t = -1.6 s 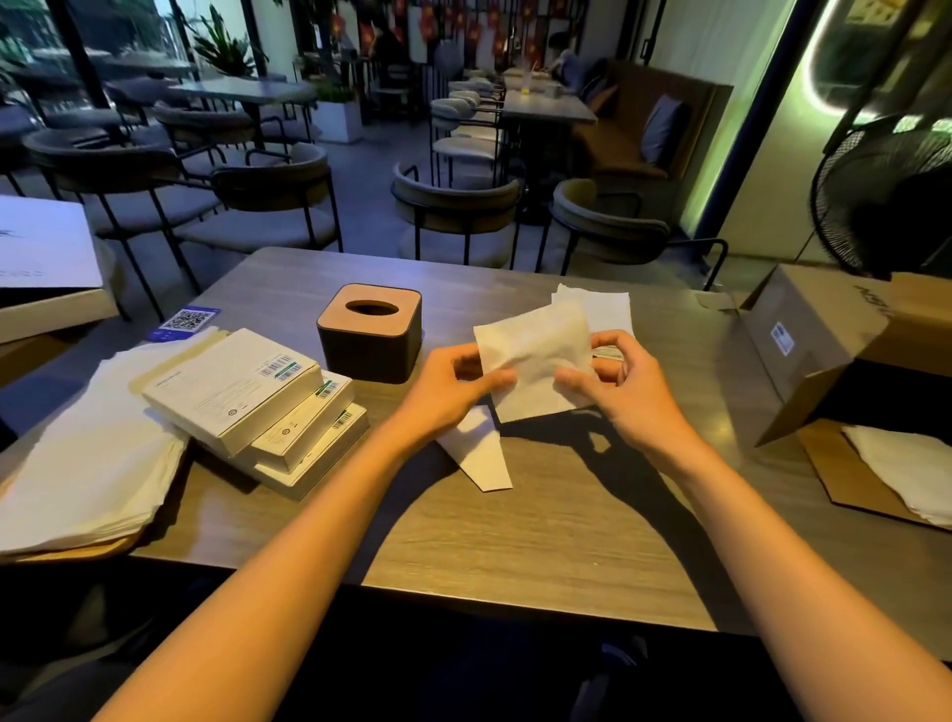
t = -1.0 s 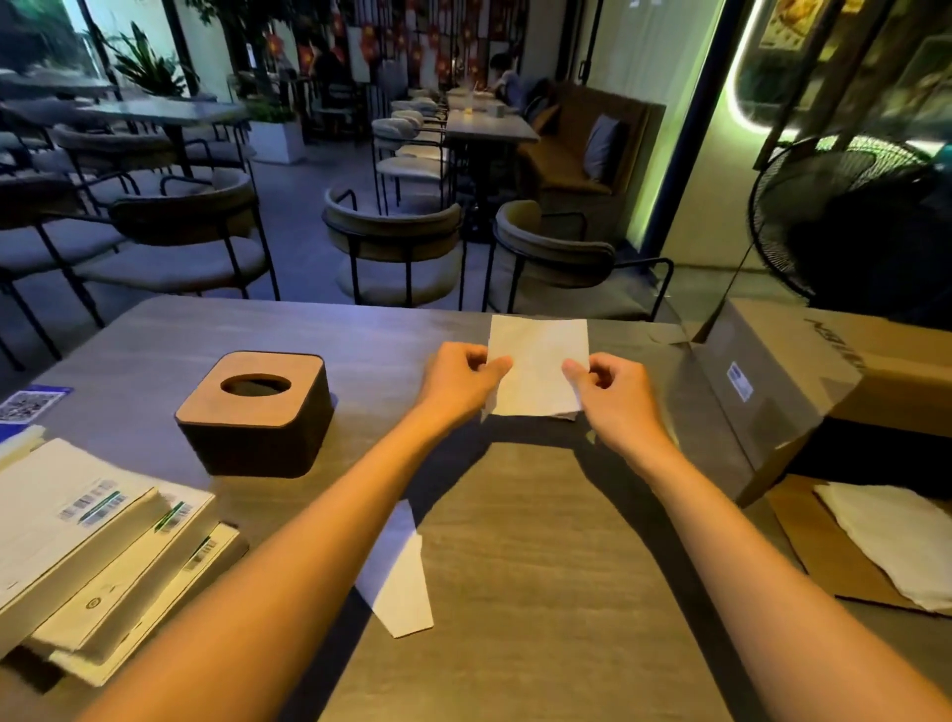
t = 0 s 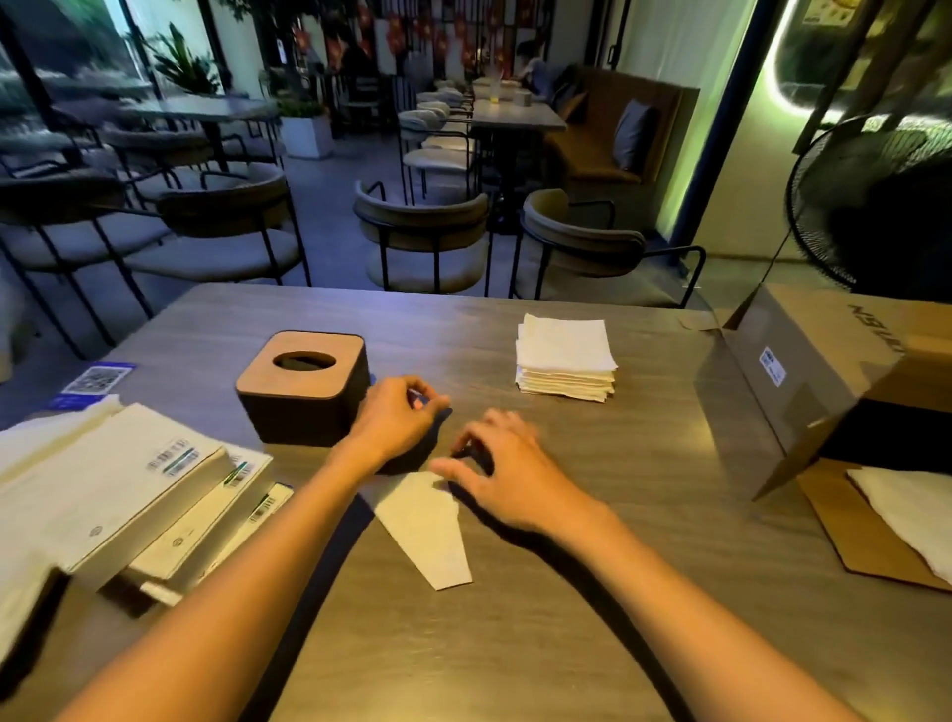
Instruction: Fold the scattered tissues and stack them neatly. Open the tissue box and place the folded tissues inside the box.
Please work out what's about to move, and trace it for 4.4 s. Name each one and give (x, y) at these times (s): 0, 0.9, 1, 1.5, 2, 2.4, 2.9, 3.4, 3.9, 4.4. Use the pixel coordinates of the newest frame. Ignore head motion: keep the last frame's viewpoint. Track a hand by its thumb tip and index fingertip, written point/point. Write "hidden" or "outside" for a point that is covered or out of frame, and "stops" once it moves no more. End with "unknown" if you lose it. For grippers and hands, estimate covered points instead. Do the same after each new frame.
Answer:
white folded tissue: (425, 525) (561, 354) (567, 344) (564, 339) (563, 355) hidden hidden hidden hidden hidden
thick stack of folded white tissues: (565, 362) (565, 362) (565, 362) (565, 362) (564, 359) (563, 400) (559, 424) (600, 441) stops
black square tissue box: (303, 405) (303, 405) (303, 405) (303, 405) (303, 405) (303, 405) (292, 406) (443, 445) (438, 448) (430, 447)
wooden lid with oval slot: (302, 363) (302, 363) (302, 363) (302, 363) (302, 363) (302, 363) (300, 365) (443, 405) (433, 411) (467, 360)
left hand: (446, 399)/(440, 400) (533, 337)/(534, 344) (540, 329)/(539, 333) (542, 337)/(521, 315) (559, 355)/(559, 329) (558, 396)/(557, 366) (380, 378)/(326, 335) (478, 452)/(479, 412) (474, 496)/(372, 383) (480, 502)/(388, 405)
right hand: (431, 464)/(455, 455) (591, 337)/(605, 322) (599, 325)/(609, 311) (588, 325)/(596, 316) (569, 355)/(572, 333) (572, 398)/(570, 369) (572, 411)/(589, 365) (510, 429)/(506, 395) (385, 433)/(426, 445) (469, 326)/(466, 380)

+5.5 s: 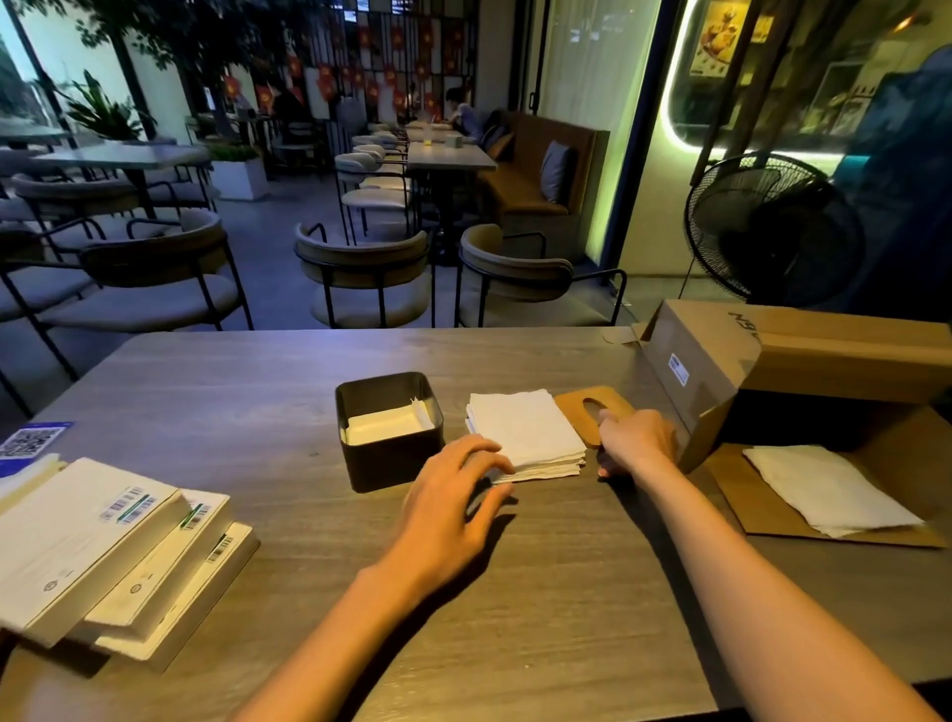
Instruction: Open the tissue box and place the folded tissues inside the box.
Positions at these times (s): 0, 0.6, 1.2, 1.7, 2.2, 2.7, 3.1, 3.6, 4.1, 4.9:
thick stack of folded white tissues: (524, 433) (521, 425) (524, 367) (364, 356) (355, 367) (370, 393) (377, 387) (359, 327) (381, 387) (381, 402)
left hand: (512, 487)/(513, 463) (535, 494)/(528, 469) (476, 406)/(457, 365) (349, 354)/(338, 356) (355, 371)/(351, 366) (365, 420)/(330, 367) (376, 384)/(342, 367) (346, 321)/(346, 324) (365, 389)/(338, 362) (356, 403)/(357, 379)
right hand: (602, 410)/(612, 436) (519, 406)/(557, 423) (533, 370)/(535, 355) (391, 362)/(391, 351) (393, 371)/(400, 360) (408, 409)/(426, 365) (400, 400)/(418, 352) (387, 335)/(402, 312) (402, 396)/(427, 357) (391, 377)/(415, 334)

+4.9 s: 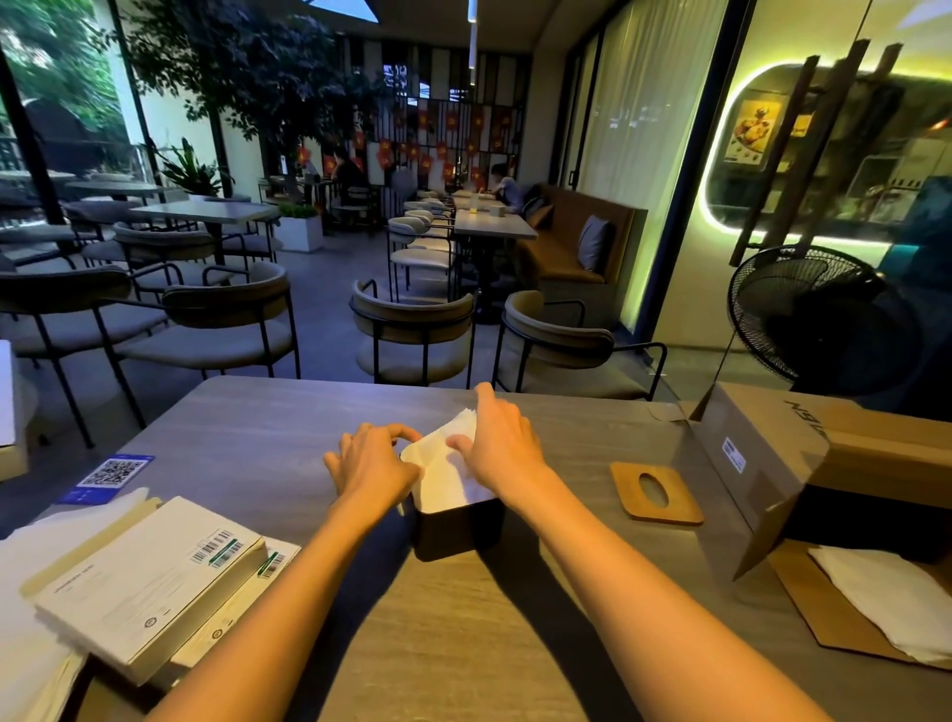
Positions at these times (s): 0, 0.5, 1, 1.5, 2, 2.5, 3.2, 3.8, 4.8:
thick stack of folded white tissues: (448, 466) (447, 472) (450, 473) (453, 482) (466, 489) (475, 486) (475, 486) (475, 486) hidden
thin stack of white tissues: (888, 598) (888, 598) (888, 598) (888, 598) (888, 598) (888, 598) (807, 584) (783, 548) (463, 469)
left hand: (417, 462)/(419, 438) (422, 453)/(430, 444) (444, 490)/(443, 454) (427, 479)/(438, 477) (450, 493)/(458, 478) (777, 499)/(765, 462) (768, 525)/(811, 503) (862, 602)/(742, 537) (443, 463)/(423, 446)
right hand: (454, 440)/(478, 400) (483, 454)/(483, 434) (474, 480)/(461, 467) (481, 481)/(473, 467) (486, 501)/(475, 466) (815, 501)/(827, 539) (882, 588)/(931, 591) (876, 554)/(866, 531) (494, 464)/(514, 481)

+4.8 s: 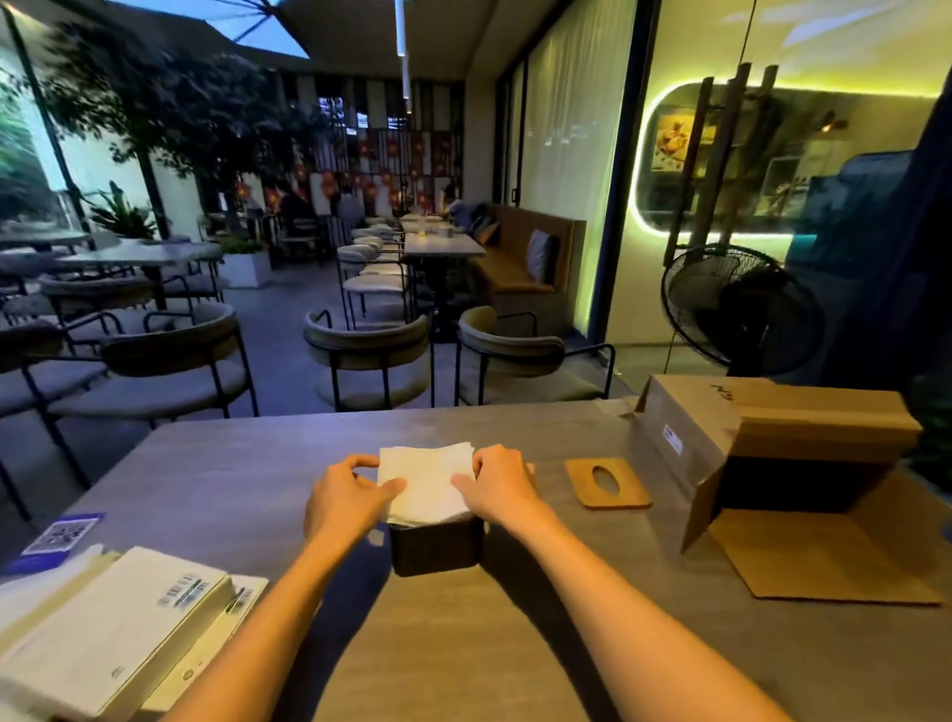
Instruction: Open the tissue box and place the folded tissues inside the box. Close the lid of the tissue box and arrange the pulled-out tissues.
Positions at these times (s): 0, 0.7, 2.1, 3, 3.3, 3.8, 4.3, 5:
black square tissue box: (436, 537) (436, 537) (445, 519) (482, 519) (482, 519) (482, 519) (480, 537) (488, 553)
wooden lid with oval slot: (605, 481) (605, 481) (599, 476) (606, 479) (543, 455) (488, 448) (480, 487) (488, 505)
thin stack of white tissues: (427, 484) (433, 494) (442, 487) (492, 490) (505, 489) (478, 497) hidden hidden
left hand: (404, 479)/(384, 466) (419, 514)/(431, 465) (434, 472)/(416, 442) (491, 504)/(493, 463) (498, 493)/(500, 486) (435, 460)/(443, 470) (448, 457)/(462, 450) (453, 473)/(473, 467)
right hand: (453, 474)/(472, 487) (449, 503)/(443, 463) (559, 478)/(589, 463) (580, 496)/(583, 493) (549, 477)/(550, 470) (495, 477)/(490, 466) (486, 523)/(471, 494) (482, 465)/(481, 452)

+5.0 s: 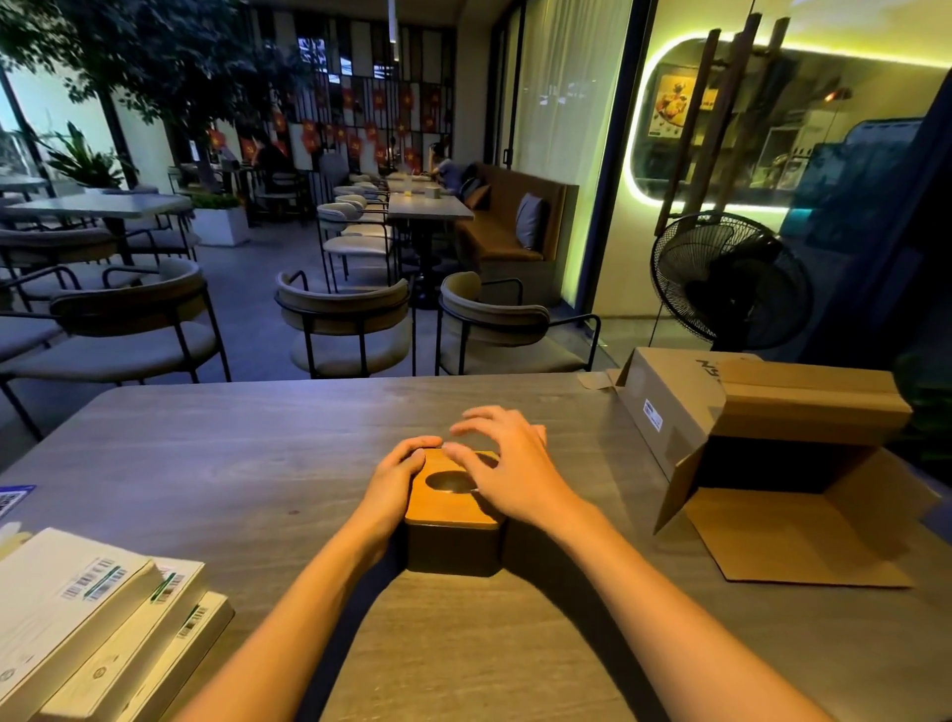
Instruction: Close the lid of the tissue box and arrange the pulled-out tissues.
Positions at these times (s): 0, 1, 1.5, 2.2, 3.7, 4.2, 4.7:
single white tissue: hidden hidden (438, 477) (429, 473) (444, 446) (437, 442) (442, 437)
left hand: (419, 449)/(441, 443) (411, 439)/(433, 443) (398, 441)/(423, 441) (399, 440)/(427, 440) (425, 440)/(432, 441) (419, 430)/(418, 417) (418, 425)/(425, 420)
right hand: (446, 442)/(447, 428) (442, 464)/(467, 437) (461, 449)/(465, 426) (427, 452)/(432, 456) (435, 485)/(459, 483) (447, 457)/(458, 467) (449, 469)/(444, 470)

